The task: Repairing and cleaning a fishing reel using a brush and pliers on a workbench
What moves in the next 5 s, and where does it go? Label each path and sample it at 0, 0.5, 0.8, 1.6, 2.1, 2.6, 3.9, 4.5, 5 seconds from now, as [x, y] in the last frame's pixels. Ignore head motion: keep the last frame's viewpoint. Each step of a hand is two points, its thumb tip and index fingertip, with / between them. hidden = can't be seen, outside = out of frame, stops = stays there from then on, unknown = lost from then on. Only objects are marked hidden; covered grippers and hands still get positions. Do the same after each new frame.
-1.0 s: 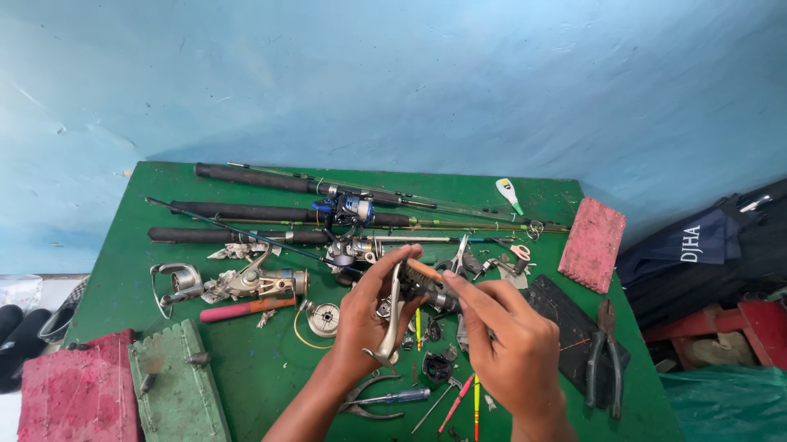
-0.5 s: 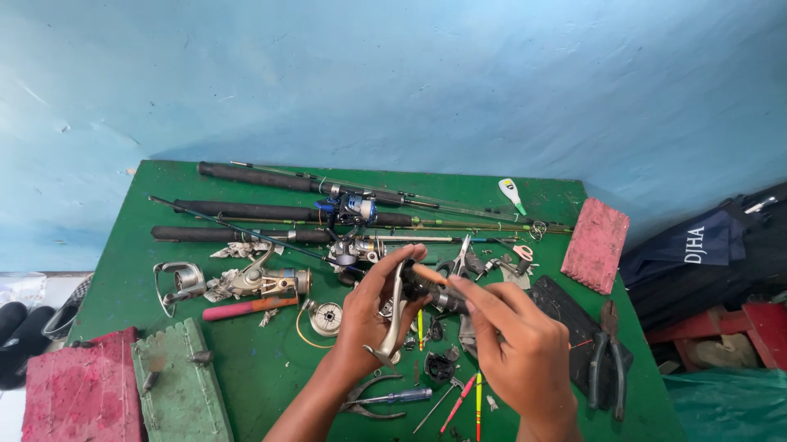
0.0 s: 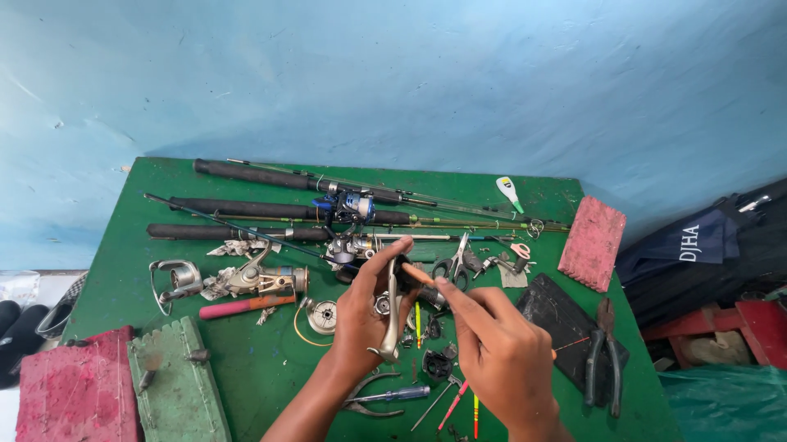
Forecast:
silver and black fishing reel body: [400, 292] [399, 289] [405, 297] [404, 299] [411, 298] [410, 299] [382, 300] [387, 306] [404, 321]
orange toothbrush: [428, 281] [457, 268] [434, 278] [435, 288] [493, 282] [461, 308] [424, 289] [423, 297] [443, 302]
left hand: [413, 294]/[400, 243] [419, 306]/[398, 244] [426, 318]/[413, 249] [417, 312]/[412, 252] [419, 317]/[416, 255] [425, 314]/[422, 264] [424, 309]/[391, 254] [420, 307]/[406, 264] [430, 340]/[433, 288]
right hand: [462, 314]/[441, 282] [484, 296]/[472, 269] [462, 301]/[446, 279] [464, 305]/[447, 285] [481, 295]/[465, 273] [459, 311]/[465, 302] [450, 301]/[436, 288] [448, 315]/[429, 297] [462, 318]/[442, 316]

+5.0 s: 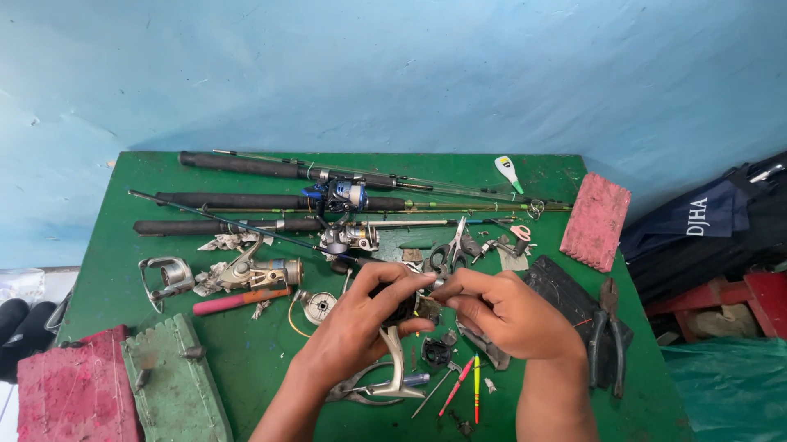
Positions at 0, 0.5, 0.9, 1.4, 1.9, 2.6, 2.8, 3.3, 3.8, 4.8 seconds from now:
silver and black fishing reel body: [400, 312] [388, 306] [377, 300] [367, 292] [366, 296] [359, 288] [362, 291] [363, 289] [355, 286] [354, 286]
orange toothbrush: [440, 291] [438, 289] [425, 288] [422, 285] [414, 294] [407, 280] [408, 282] [438, 298] [405, 284] [413, 281]
left hand: [426, 330]/[428, 278] [417, 318]/[413, 261] [401, 314]/[403, 259] [392, 306]/[386, 248] [391, 304]/[392, 256] [394, 301]/[376, 244] [395, 301]/[383, 246] [392, 311]/[383, 247] [387, 304]/[373, 239] [382, 304]/[369, 238]
right hand: [459, 307]/[439, 305] [451, 297]/[428, 285] [430, 309]/[418, 288] [425, 279]/[419, 272] [422, 304]/[424, 292] [424, 283]/[411, 269] [420, 283]/[413, 272] [413, 322]/[415, 288] [413, 284]/[410, 269] [412, 291]/[409, 271]

